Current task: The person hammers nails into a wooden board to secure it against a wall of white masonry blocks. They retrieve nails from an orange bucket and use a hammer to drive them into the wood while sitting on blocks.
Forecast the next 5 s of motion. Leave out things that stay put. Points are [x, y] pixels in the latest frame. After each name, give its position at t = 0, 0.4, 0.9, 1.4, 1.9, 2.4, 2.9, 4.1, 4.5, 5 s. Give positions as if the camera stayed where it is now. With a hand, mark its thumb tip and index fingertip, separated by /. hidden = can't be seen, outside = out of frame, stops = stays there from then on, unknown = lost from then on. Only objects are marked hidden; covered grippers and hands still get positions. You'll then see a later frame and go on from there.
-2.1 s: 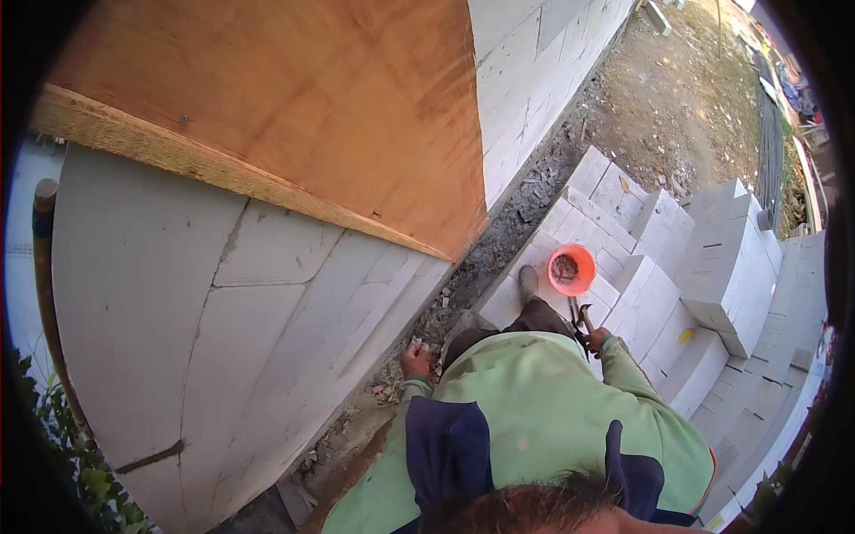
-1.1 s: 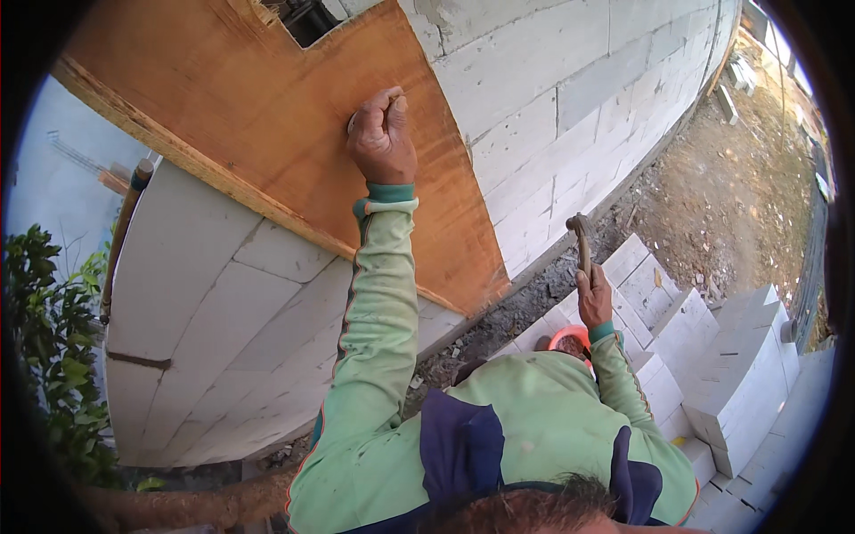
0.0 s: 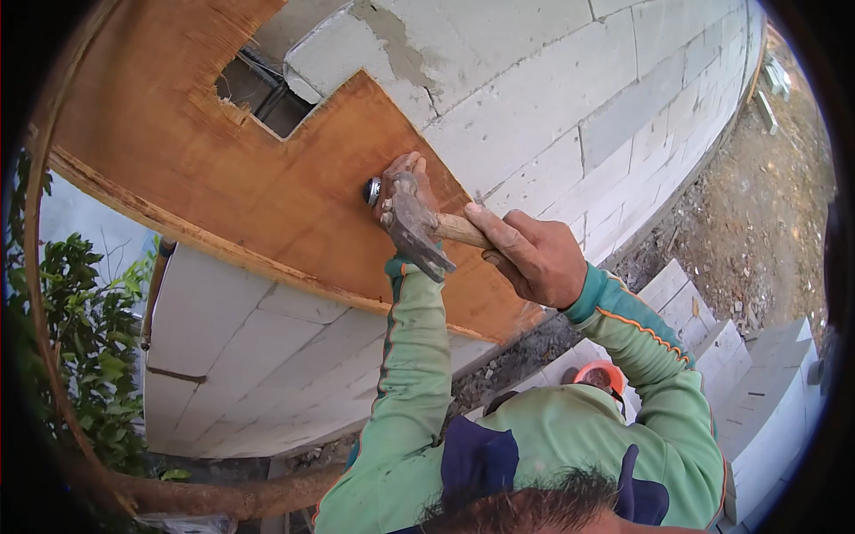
claw hammer with wooden handle: [452, 230] [452, 247] [473, 278] [528, 216] [458, 206] [458, 263] [506, 298] [468, 191] [471, 187] [564, 295]
left hand: [420, 165]/[417, 158] [423, 167]/[420, 164] [428, 167]/[419, 156] [361, 133]/[327, 109] [340, 116]/[293, 108] [336, 124]/[286, 109] [336, 123]/[287, 110] [339, 123]/[287, 112] [338, 125]/[288, 116] [427, 200]/[398, 154]
right hand: [493, 260]/[472, 206] [494, 269]/[472, 220] [503, 273]/[482, 237] [548, 240]/[548, 196] [494, 239]/[473, 197] [498, 259]/[475, 227] [500, 255]/[488, 229] [486, 220]/[492, 199] [486, 206]/[498, 192] [572, 314]/[581, 313]

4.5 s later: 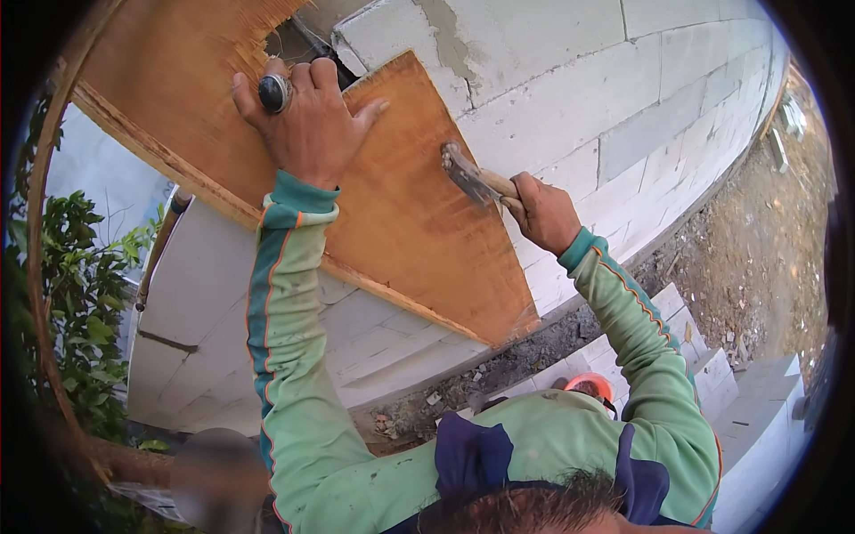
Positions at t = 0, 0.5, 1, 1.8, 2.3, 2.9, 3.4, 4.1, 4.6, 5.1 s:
claw hammer with wooden handle: [492, 183] [566, 301] [647, 472] [525, 522] [561, 482] [524, 467] [508, 470] [513, 467] stops
left hand: [374, 104]/[329, 87] [451, 188]/[432, 138] [449, 420]/[445, 411] [430, 385]/[431, 379] [425, 416]/[422, 409] [518, 412]/[518, 407] [576, 403]/[578, 393] [583, 404]/[586, 397] [576, 393]/[577, 384] [576, 406]/[575, 402]
right hand: [505, 203]/[517, 191] [573, 320]/[581, 320] [626, 470]/[624, 478] [513, 524]/[510, 530] [550, 489]/[550, 497] [517, 480]/[526, 479] [505, 483]/[513, 482] [514, 483]/[520, 481] stops

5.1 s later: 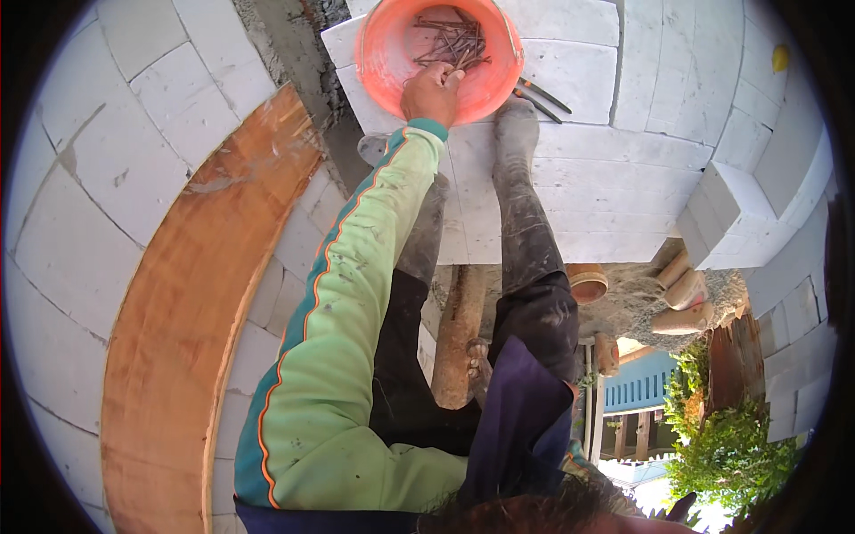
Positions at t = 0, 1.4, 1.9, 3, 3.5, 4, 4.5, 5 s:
claw hammer with wooden handle: [478, 370] [476, 376] [474, 373] [534, 288] [509, 287] [208, 476] [150, 478] outside
metal nail: hidden hidden hidden [171, 405] [129, 442] [112, 449] [113, 458] [114, 459]
left hand: [458, 72]/[448, 67] [442, 64]/[439, 64] [458, 65]/[455, 63] [178, 416]/[177, 406] [134, 452]/[127, 447] [117, 456]/[113, 457] [118, 464]/[114, 466] [122, 467]/[115, 465]
right hand: [517, 410]/[524, 389] [512, 413]/[520, 392] [513, 414]/[521, 384] [537, 319]/[561, 313] [512, 316]/[538, 307] [235, 492]/[219, 481] [171, 494]/[157, 479] [193, 528]/[173, 511]

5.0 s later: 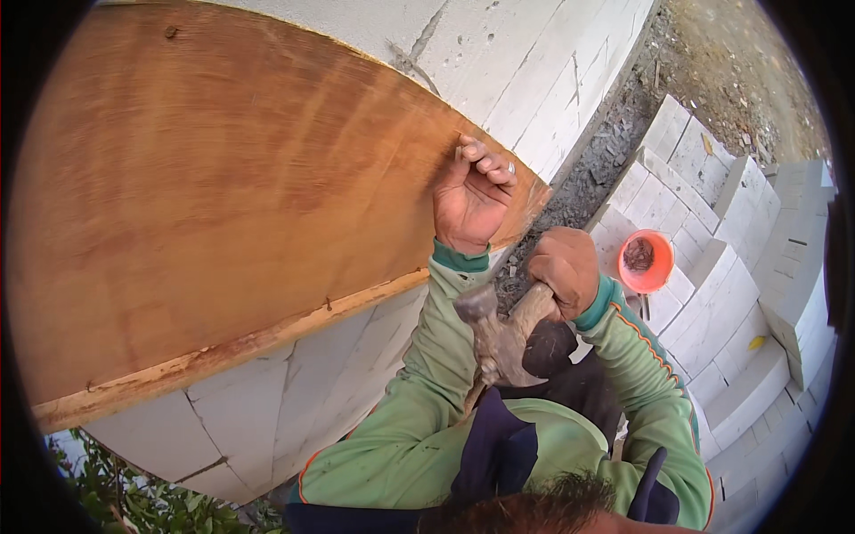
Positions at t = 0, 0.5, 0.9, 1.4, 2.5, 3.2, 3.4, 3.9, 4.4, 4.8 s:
claw hammer with wooden handle: [525, 315] [506, 223] [539, 288] [530, 273] [666, 364] [665, 385] [673, 387] [673, 383] [663, 415] [745, 381]
left hand: [461, 155]/[465, 142] [463, 150]/[470, 136] [468, 158]/[490, 132] [463, 159]/[495, 134] [461, 140]/[455, 116] [512, 391]/[507, 382] [495, 419]/[492, 415] [543, 386]/[539, 374] [506, 415]/[505, 410] [606, 411]/[601, 407]
right hand: [521, 289]/[535, 257] [516, 240]/[539, 217] [525, 264]/[536, 233] [521, 238]/[534, 211] [663, 368]/[654, 380] [661, 394]/[656, 405] [670, 395]/[671, 408] [667, 405]/[676, 406] [659, 437]/[670, 436] [742, 401]/[742, 407]

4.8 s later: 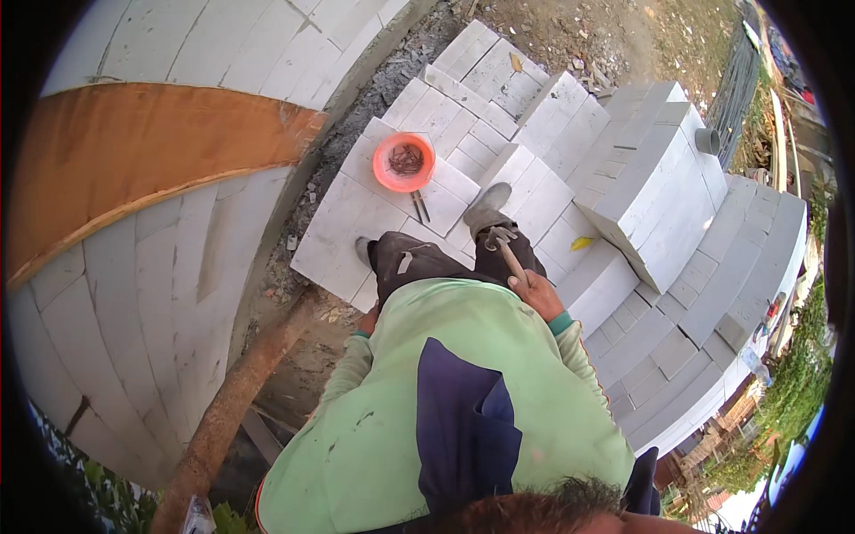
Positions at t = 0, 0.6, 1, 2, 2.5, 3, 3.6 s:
claw hammer with wooden handle: [510, 259] [560, 139] [493, 50] [439, 56] [418, 84] hidden hidden
orange bucket of nails: [403, 162] [403, 162] [403, 162] [403, 162] [391, 175] stops
left hand: [372, 305]/[372, 303] [448, 183]/[444, 178] [441, 126]/[439, 128] [435, 179]/[451, 188] [412, 204]/[406, 216] [410, 191]/[405, 205] [406, 188]/[401, 202]
right hand: [508, 281]/[518, 289] [563, 156]/[572, 166] [502, 59]/[517, 66] [453, 53]/[449, 52] [423, 83]/[417, 85] [420, 81]/[421, 78] [420, 75]/[421, 73]

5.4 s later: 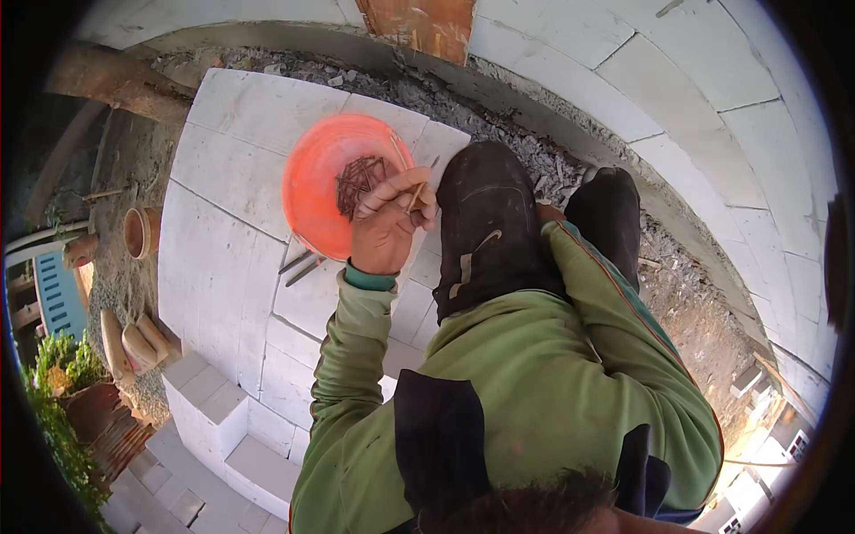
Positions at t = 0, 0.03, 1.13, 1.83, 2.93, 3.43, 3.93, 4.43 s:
claw hammer with wooden handle: hidden hidden hidden [534, 204] [529, 218] [533, 219] [543, 218] [543, 219]
metal nail: [421, 187] [434, 184] hidden [333, 195] hidden hidden hidden hidden
left hand: [408, 192]/[418, 176] [423, 192]/[433, 175] [370, 209]/[362, 208] [328, 192]/[322, 194] [430, 62]/[421, 58] [441, 74]/[438, 70] [445, 82]/[445, 79] [428, 72]/[433, 66]
right hand: [529, 209]/[532, 209] [530, 208]/[532, 209] [538, 215]/[537, 214] [540, 216]/[537, 212] [535, 239]/[532, 212] [540, 243]/[537, 218] [553, 236]/[550, 216] [553, 237]/[550, 217]

